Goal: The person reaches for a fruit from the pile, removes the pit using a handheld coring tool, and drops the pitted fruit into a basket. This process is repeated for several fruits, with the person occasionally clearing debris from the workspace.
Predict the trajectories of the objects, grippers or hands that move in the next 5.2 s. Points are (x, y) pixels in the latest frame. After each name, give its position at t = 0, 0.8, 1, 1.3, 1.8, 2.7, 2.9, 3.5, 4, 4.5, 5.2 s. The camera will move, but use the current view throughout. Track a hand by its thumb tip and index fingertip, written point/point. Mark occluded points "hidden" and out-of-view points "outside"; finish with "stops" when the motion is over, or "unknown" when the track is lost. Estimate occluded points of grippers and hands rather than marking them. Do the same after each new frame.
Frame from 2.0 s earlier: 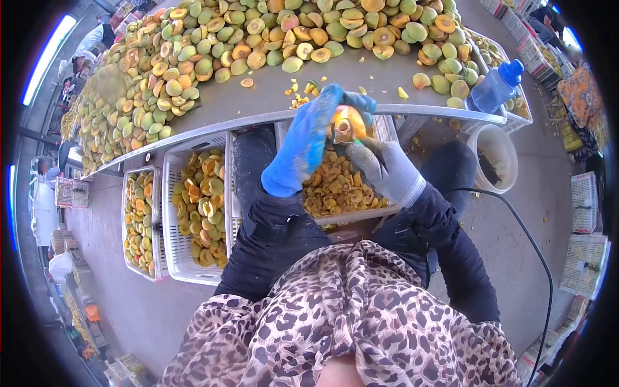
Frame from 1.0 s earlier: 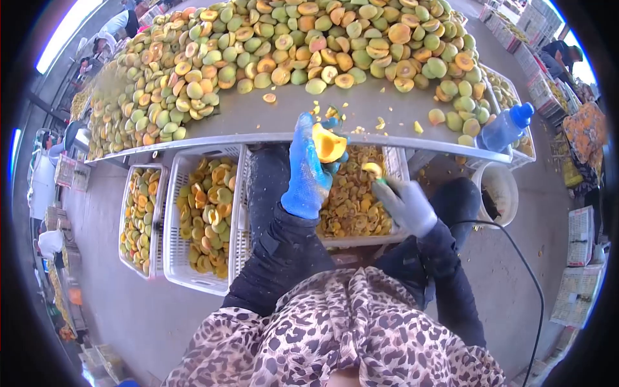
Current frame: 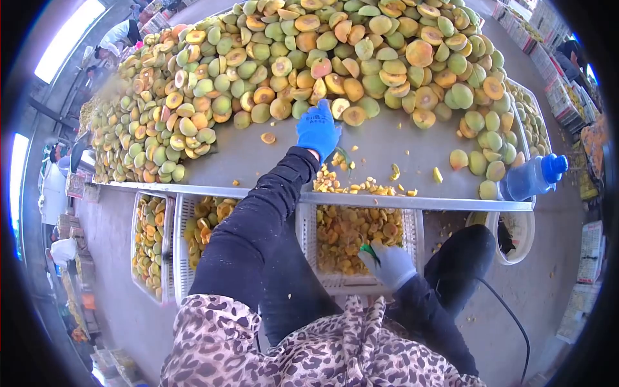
green-handled coring tool: (368, 251) (354, 287) (353, 296) (380, 253) (381, 228) (362, 261) (346, 256) (335, 239) (329, 265) (337, 305) (355, 300)
peach half: (326, 172) (344, 275) (346, 268) (317, 234) (326, 256) hidden hidden hidden hidden hidden hidden
peach half: (301, 108) (301, 108) (301, 108) (301, 108) (301, 108) (301, 108) (281, 106) (292, 159) (313, 261) (328, 274) (342, 254)
left hand: (340, 130)/(317, 102) (325, 237)/(350, 256) (332, 224)/(350, 255) (306, 218)/(323, 212) (317, 249)/(317, 229) (244, 182)/(233, 168) (289, 106)/(271, 94) (298, 155)/(298, 144) (315, 279)/(319, 227) (306, 260)/(340, 270) (312, 236)/(340, 235)
right hand: (363, 253)/(374, 253) (349, 278)/(353, 295) (357, 279)/(354, 310) (368, 259)/(377, 257) (373, 236)/(389, 235) (358, 266)/(374, 267) (343, 260)/(359, 259) (333, 249)/(345, 249) (325, 277)/(331, 271) (336, 296)/(338, 312) (362, 285)/(358, 320)

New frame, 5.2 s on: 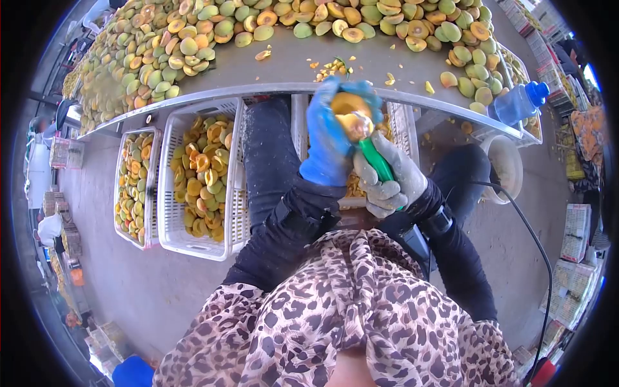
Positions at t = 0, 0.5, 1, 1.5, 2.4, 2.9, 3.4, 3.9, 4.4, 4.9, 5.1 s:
green-handled coring tool: (370, 153) (355, 118) (355, 151) (374, 135) (363, 125) (365, 156) (380, 138) (387, 148) (361, 153) stops
peach half: (351, 113) (336, 127) hidden hidden hidden hidden hidden hidden hidden hidden hidden
peach half: (339, 28) (339, 28) (341, 25) (344, 43) (346, 111) (350, 125) (336, 110) hidden hidden hidden hidden
large peach half: hidden hidden hidden hidden hidden hidden outside outside outside (341, 29) (347, 48)
left hand: (325, 85)/(351, 88) (319, 103)/(325, 101) (341, 30)/(338, 20) (355, 21)/(363, 28) (312, 73)/(366, 87) (332, 81)/(366, 101) (321, 81)/(340, 86) (258, 113)/(250, 117) outside (346, 42)/(350, 35) (348, 43)/(339, 25)
right hand: (376, 136)/(376, 178) (361, 122)/(376, 128) (352, 152)/(365, 158) (370, 139)/(379, 142) (365, 128)/(358, 132) (371, 137)/(365, 175) (384, 128)/(381, 153) (379, 147)/(391, 153) (358, 156)/(367, 157) (355, 152)/(365, 156) (360, 154)/(371, 156)

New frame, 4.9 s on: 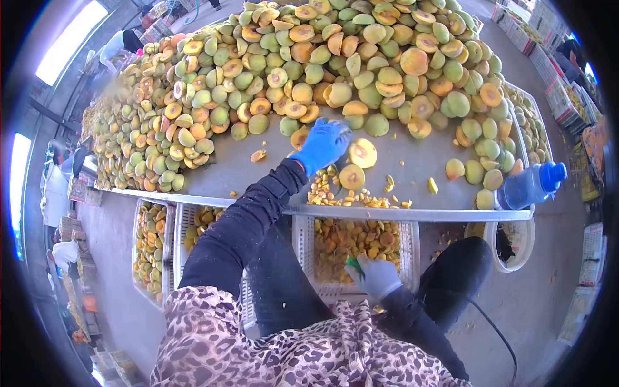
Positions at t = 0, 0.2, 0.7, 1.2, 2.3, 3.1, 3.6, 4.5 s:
green-handled coring tool: (352, 262) (355, 266) (370, 241) (351, 283) (359, 295) (356, 300) (360, 308) (355, 319)
large peach half: (332, 134) (338, 161) (360, 231) (327, 308) (334, 321) (334, 318) (345, 328) (349, 314)
peach half: (352, 177) (360, 187) stops
left hand: (342, 137)/(346, 127) (343, 144)/(332, 119) (349, 205)/(358, 186) (306, 249)/(350, 247) (308, 256)/(348, 264) (321, 267)/(352, 265) (339, 277)/(369, 281) (346, 261)/(362, 276)
right hand: (348, 268)/(360, 267) (353, 271)/(364, 270) (369, 254)/(372, 243) (348, 295)/(349, 283) (351, 306)/(351, 293) (340, 318)/(346, 307) (348, 327)/(354, 319) (344, 341)/(345, 339)

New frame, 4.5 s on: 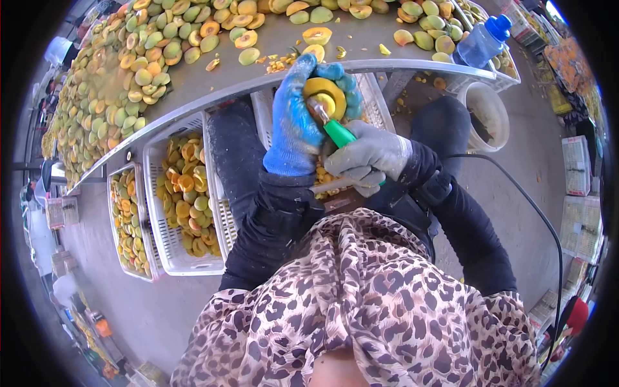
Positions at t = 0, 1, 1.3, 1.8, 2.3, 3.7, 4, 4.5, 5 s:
green-handled coring tool: (338, 133) (355, 116) (324, 123) (295, 73) (316, 129) (349, 118) (332, 74) (326, 112) (323, 145)
peach half: (250, 56) (250, 56) (250, 51) (271, 58) (292, 87) hidden hidden hidden hidden
peach half: (313, 53) (313, 53) (313, 53) (313, 53) (313, 53) (318, 43) (315, 56) (311, 95) (296, 106)
left hand: (307, 63)/(328, 78) (199, 125)/(193, 120) (262, 55)/(255, 41) (255, 39)/(278, 35) (275, 68)/(298, 68) (325, 47)/(308, 30) (312, 50)/(312, 44) (287, 64)/(312, 68) (275, 63)/(318, 87)
right hand: (335, 170)/(336, 170) (350, 121)/(363, 117) (322, 125)/(333, 123) (290, 80)/(299, 80) (305, 108)/(317, 144) (344, 121)/(355, 124) (328, 80)/(336, 87) (324, 118)/(343, 118) (316, 125)/(325, 159)

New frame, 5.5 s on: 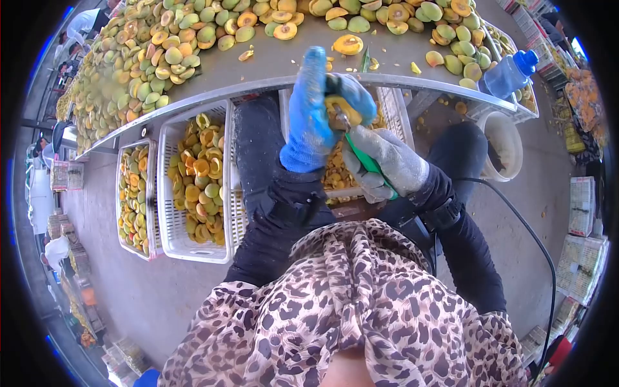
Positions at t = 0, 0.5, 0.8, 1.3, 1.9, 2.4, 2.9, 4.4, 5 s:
green-handled coring tool: (362, 155) (386, 129) (352, 105) (382, 129) (392, 103) (374, 100) (370, 146) (383, 132) (358, 132)
peach half: (342, 112) (302, 92) (327, 110) hidden hidden hidden hidden hidden hidden
large peach half: (347, 45) (347, 45) (347, 45) (347, 45) (357, 44) (353, 83) (359, 107) (198, 117) hidden
peach half: (285, 31) (285, 31) (285, 31) (285, 31) (285, 31) (285, 31) (285, 31) (285, 31) (307, 35)
left hand: (332, 65)/(353, 105) (289, 64)/(312, 71) (310, 90)/(324, 87) (244, 91)/(232, 85) (367, 42)/(365, 41) (318, 54)/(359, 53) (332, 67)/(368, 80) (225, 118)/(218, 115) (312, 31)/(300, 25)
right hand: (354, 133)/(357, 171) (378, 131)/(391, 131) (350, 112)/(367, 113) (376, 128)/(390, 132) (385, 107)/(389, 110) (369, 104)/(370, 109) (365, 130)/(367, 160) (375, 133)/(388, 135) (355, 134)/(364, 136)

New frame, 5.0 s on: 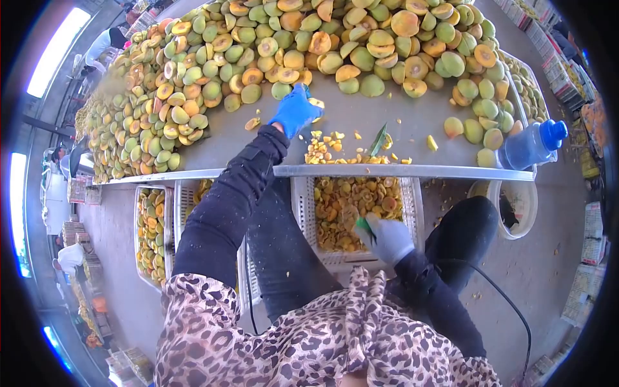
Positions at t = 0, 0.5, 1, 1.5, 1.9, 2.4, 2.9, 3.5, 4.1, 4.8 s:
green-handled coring tool: (364, 224) (352, 220) (353, 284) (354, 292) (365, 258) (365, 250) (336, 230) (351, 235) (345, 183) (323, 233)
peach half: (314, 105) (339, 200) (342, 244) (344, 251) (322, 200) (293, 210) (315, 233) hidden hidden hidden
peach half: (281, 91) (281, 91) (281, 91) (281, 91) (281, 91) (281, 91) (281, 91) (281, 91) (301, 118) (309, 214)
left hand: (320, 102)/(307, 92) (302, 190)/(338, 175) (319, 223)/(345, 225) (327, 223)/(351, 249) (302, 182)/(326, 183) (269, 202)/(301, 193) (305, 236)/(301, 219) (272, 111)/(259, 94) (286, 95)/(309, 106) (304, 221)/(275, 160)
right hand: (360, 228)/(370, 227) (349, 230)/(343, 227) (344, 271)/(353, 292) (348, 277)/(354, 301) (358, 257)/(365, 263) (352, 253)/(370, 250) (340, 231)/(356, 233) (345, 238)/(360, 236) (341, 190)/(351, 182) (323, 248)/(320, 246)

